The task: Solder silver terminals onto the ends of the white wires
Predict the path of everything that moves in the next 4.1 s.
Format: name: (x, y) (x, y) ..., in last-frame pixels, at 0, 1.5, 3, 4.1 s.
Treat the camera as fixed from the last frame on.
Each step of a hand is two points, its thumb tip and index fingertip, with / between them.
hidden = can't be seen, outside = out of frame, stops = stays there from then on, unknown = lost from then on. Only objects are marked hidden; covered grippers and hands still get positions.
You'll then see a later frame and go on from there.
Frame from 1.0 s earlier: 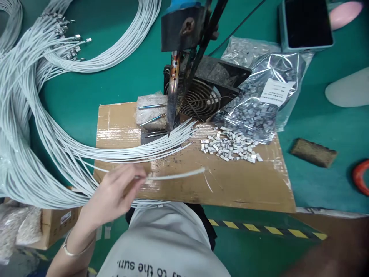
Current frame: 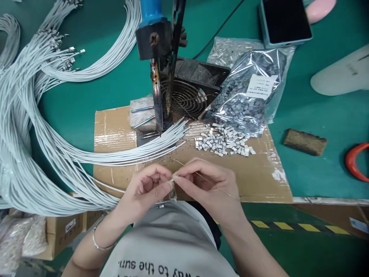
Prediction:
white wire: (157, 184) (157, 185) (156, 183) (149, 170)
thin solder wire: (206, 179) (215, 188) (205, 185) (269, 189)
left hand: (176, 181)/(172, 183) (176, 182)/(172, 192) (175, 179)/(171, 182) (167, 167)/(165, 169)
right hand: (173, 175)/(176, 181) (176, 180)/(180, 190) (174, 171)/(179, 188) (222, 153)/(215, 151)

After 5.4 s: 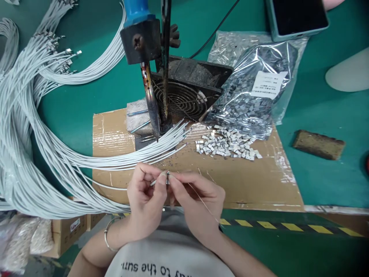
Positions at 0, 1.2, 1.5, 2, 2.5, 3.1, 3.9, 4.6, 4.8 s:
white wire: (153, 183) (149, 178) (149, 177) (144, 167) (142, 159) (142, 154) stops
thin solder wire: (203, 202) (216, 188) (214, 193) (206, 178) (198, 179) (197, 169) stops
small silver terminal: (168, 178) (170, 173) (172, 171) (167, 157) (162, 148) (161, 142) stops
left hand: (173, 167)/(161, 182) (165, 172)/(164, 178) (165, 172)/(165, 178) (159, 161)/(159, 166) (156, 150)/(155, 157) (156, 145)/(155, 150) stops
right hand: (167, 176)/(164, 180) (173, 167)/(171, 170) (178, 166)/(172, 164) (196, 160)/(193, 151) (174, 159)/(178, 166) (173, 151)/(178, 160) (173, 148)/(177, 157) (172, 147)/(176, 156) (171, 147)/(174, 155)

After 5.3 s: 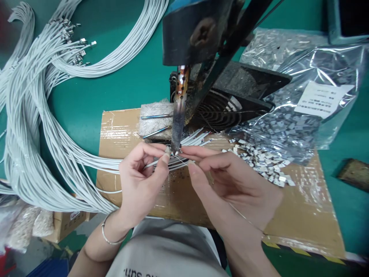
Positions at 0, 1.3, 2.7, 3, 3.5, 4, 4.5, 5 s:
right hand: (189, 163)/(194, 176) (189, 162)/(192, 173) (185, 163)/(190, 172) (188, 162)/(190, 171) (187, 163)/(189, 170) (187, 162)/(188, 169) (186, 163)/(186, 169) (185, 163)/(186, 171)

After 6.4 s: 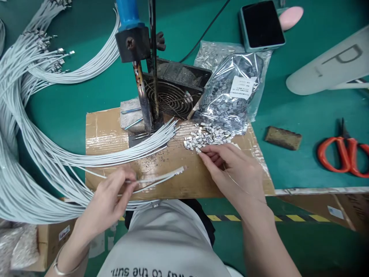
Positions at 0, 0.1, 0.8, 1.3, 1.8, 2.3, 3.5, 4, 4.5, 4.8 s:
white wire: (147, 181) (161, 201) (146, 171) (146, 171) (149, 173) (153, 176) (151, 174) (148, 175) (151, 174) (153, 177)
thin solder wire: (239, 188) (238, 189) (207, 170) (194, 175) (200, 172) (218, 171) (201, 172) stops
small silver terminal: (199, 152) (199, 152) (174, 161) (160, 161) (166, 164) (186, 162) (170, 165) (169, 163) (171, 167) (174, 175)
left hand: (134, 184)/(139, 183) (148, 201)/(153, 196) (161, 159)/(158, 169) (160, 159)/(155, 172) (165, 165)/(162, 174) (171, 171)/(171, 181) (171, 167)/(162, 172) (166, 166)/(159, 173) (170, 167)/(161, 173) (171, 172)/(163, 177)
right hand: (202, 152)/(199, 152) (202, 152)/(199, 152) (176, 161)/(176, 164) (164, 163)/(157, 164) (170, 163)/(166, 165) (185, 158)/(184, 159) (171, 163)/(167, 164) (172, 162)/(168, 161) (168, 167)/(167, 167) (168, 170)/(169, 177)

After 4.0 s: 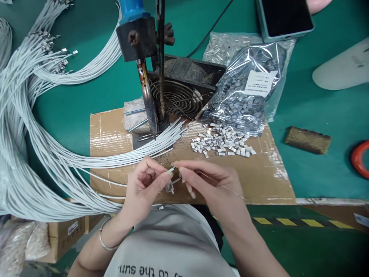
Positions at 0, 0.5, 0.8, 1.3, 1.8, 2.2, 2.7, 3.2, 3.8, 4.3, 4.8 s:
white wire: (153, 180) (157, 180) (158, 182) (158, 182) (153, 176) (152, 176) (152, 174) (151, 174) (152, 174) (147, 166) (141, 158)
thin solder wire: (213, 180) (213, 182) (213, 180) (222, 185) (202, 201) (207, 180) (220, 177) (219, 180) (215, 179) (214, 181) (193, 174)
small silver terminal: (176, 168) (177, 173) (181, 182) (183, 182) (177, 174) (172, 168) (182, 161) (177, 164) (173, 166) (170, 157) (161, 146)
left hand: (172, 171)/(165, 178) (177, 173)/(167, 178) (178, 178)/(169, 182) (176, 177)/(171, 188) (170, 166)/(169, 170) (167, 167)/(167, 170) (167, 164)/(166, 170) (169, 167)/(166, 170) (170, 169)/(166, 171) (163, 160)/(159, 163) (158, 150)/(153, 153)
right hand: (179, 167)/(174, 165) (175, 173)/(174, 172) (175, 177)/(176, 183) (178, 177)/(179, 183) (177, 172)/(168, 176) (173, 169)/(168, 167) (182, 162)/(179, 162) (179, 160)/(176, 162) (176, 161)/(171, 162) (198, 158)/(189, 150) (172, 160)/(175, 162)

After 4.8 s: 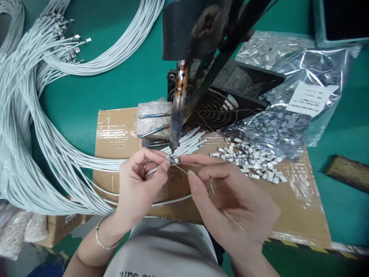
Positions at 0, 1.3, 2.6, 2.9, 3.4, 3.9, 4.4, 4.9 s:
white wire: (152, 171) (150, 163) stops
thin solder wire: (214, 202) (215, 188) stops
small silver terminal: (176, 160) (176, 152) stops
left hand: (171, 164)/(166, 167) (170, 153)/(166, 157) stops
right hand: (187, 178)/(193, 183) (188, 162)/(194, 173) (188, 162)/(193, 172) (186, 166)/(192, 172) (186, 164)/(192, 171) (188, 162)/(193, 171) (185, 164)/(190, 171) (184, 164)/(190, 171)

